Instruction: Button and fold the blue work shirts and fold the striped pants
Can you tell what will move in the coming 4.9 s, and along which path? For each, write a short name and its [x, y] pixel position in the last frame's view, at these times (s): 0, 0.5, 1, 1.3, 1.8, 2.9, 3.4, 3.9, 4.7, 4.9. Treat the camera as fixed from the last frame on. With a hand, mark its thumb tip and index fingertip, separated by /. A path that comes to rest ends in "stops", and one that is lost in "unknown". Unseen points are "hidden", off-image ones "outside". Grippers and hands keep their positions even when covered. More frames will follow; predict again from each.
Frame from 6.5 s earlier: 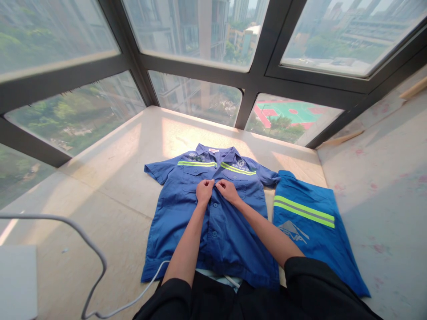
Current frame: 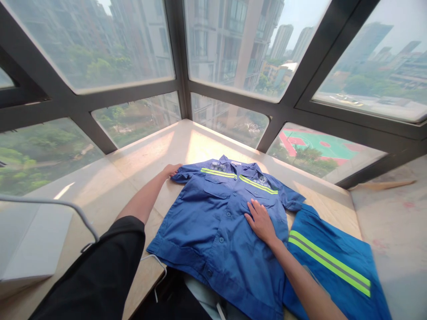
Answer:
blue short-sleeved button-up work shirt: [225, 220] [225, 220] [226, 220] [226, 219] [227, 218] [230, 212] stops
left hand: [183, 168]/[178, 170] [183, 154]/[182, 156] [186, 155]/[181, 152] [211, 164]/[215, 161] [234, 178]/[234, 179] [239, 173]/[238, 172] [239, 172]/[238, 172] [241, 171]/[239, 170] [240, 175]/[241, 171] [238, 175]/[241, 171]
right hand: [246, 215]/[246, 203] [246, 215]/[246, 203] [246, 215]/[246, 203] [246, 215]/[246, 203] [249, 183]/[246, 173] [250, 176]/[245, 175] [244, 175]/[240, 175] stops

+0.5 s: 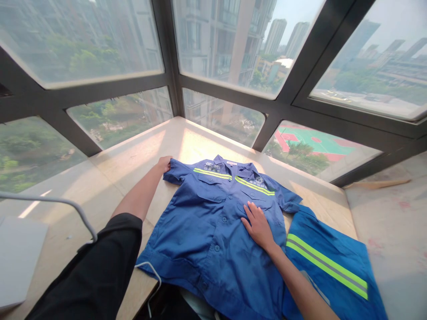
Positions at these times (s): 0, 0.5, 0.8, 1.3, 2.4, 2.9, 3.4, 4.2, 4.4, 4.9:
blue short-sleeved button-up work shirt: [221, 224] [222, 224] [222, 224] [223, 222] [226, 216] stops
left hand: [175, 155]/[174, 157] [179, 156]/[173, 153] [205, 165]/[209, 163] [229, 180]/[230, 181] [234, 174]/[234, 173] [235, 173]/[234, 173] [237, 172]/[234, 171] [236, 176]/[237, 172] stops
right hand: [243, 219]/[243, 205] [242, 219]/[243, 205] [242, 218]/[243, 206] [245, 185]/[242, 174] [246, 177]/[241, 176] [240, 176]/[235, 176] stops

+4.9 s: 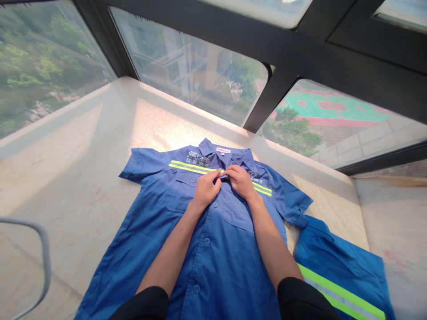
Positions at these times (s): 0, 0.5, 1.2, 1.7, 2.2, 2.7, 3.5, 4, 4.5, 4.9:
left hand: [218, 180]/[224, 171] [216, 178]/[222, 173] [217, 179]/[220, 171] [217, 179]/[220, 171] [217, 179]/[220, 171] [217, 179]/[220, 172] [219, 178]/[221, 172] [219, 176]/[218, 177] [215, 174]/[216, 179] [215, 175]/[214, 177]
right hand: [229, 175]/[221, 175] [226, 172]/[223, 170] [225, 172]/[223, 170] [224, 179]/[221, 179] [224, 177]/[221, 178] [225, 176]/[224, 178] [221, 180]/[224, 183] stops

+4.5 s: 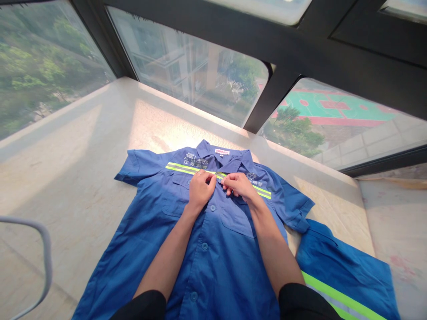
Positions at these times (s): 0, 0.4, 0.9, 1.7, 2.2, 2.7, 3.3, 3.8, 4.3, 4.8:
blue short-sleeved button-up work shirt: [205, 246] [205, 246] [205, 245] [204, 241] [202, 238] [204, 233] [205, 231] stops
left hand: [215, 176]/[215, 181] [215, 177]/[214, 178] [215, 177]/[219, 170] [221, 170]/[219, 155] [221, 171]/[216, 155] [201, 143]/[206, 141] [202, 144]/[201, 148] [215, 157]/[214, 142] [195, 150]/[192, 138] [177, 147]/[166, 131]
right hand: [222, 183]/[222, 185] [222, 182]/[224, 185] [228, 170]/[226, 172] [248, 169]/[242, 159] [231, 170]/[237, 158] [251, 163]/[255, 152] [250, 156]/[247, 158] [228, 156]/[231, 144] [244, 156]/[248, 145] [263, 159]/[266, 150]

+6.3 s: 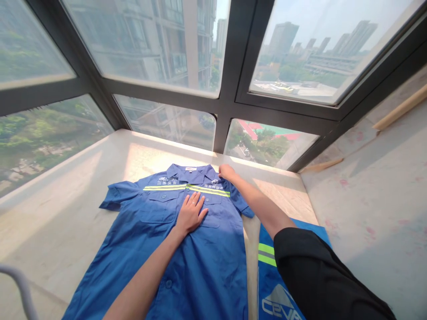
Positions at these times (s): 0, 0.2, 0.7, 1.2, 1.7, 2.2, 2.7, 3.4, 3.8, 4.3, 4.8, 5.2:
blue short-sleeved button-up work shirt: [177, 248] [177, 248] [177, 247] [177, 246] [179, 238] [181, 237] [182, 238] [183, 235] [182, 234] [181, 232] [190, 229] [189, 229]
left hand: [206, 209]/[206, 197] [206, 210]/[205, 198] [205, 210]/[205, 197] [204, 201]/[204, 194] [203, 169]/[208, 167] [202, 167]/[199, 164] [183, 168]/[178, 167] [167, 171]/[165, 174] [157, 171]/[149, 176] [137, 175]/[128, 181] [119, 180]/[111, 192] [124, 191]/[120, 195]
right hand: [218, 176]/[218, 174] [218, 175]/[217, 176] [220, 172]/[222, 173] [220, 166]/[221, 167] [223, 176]/[221, 174] [230, 175]/[229, 176] [207, 170]/[210, 170] [214, 165]/[216, 167] [215, 179]/[218, 170] [228, 179]/[230, 171] [222, 179]/[225, 169] [204, 210]/[205, 197]

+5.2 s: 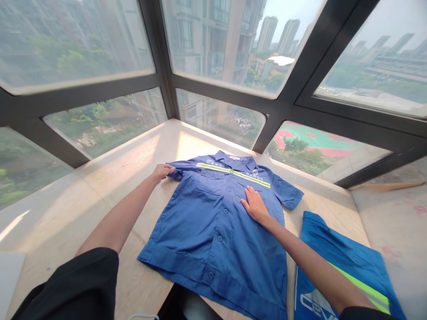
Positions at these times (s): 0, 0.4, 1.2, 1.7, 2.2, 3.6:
left hand: [180, 168]/[175, 170] [172, 165]/[171, 164] [173, 176]/[168, 168] [185, 158]/[178, 160] [174, 157]/[170, 154] [177, 154]/[174, 155]

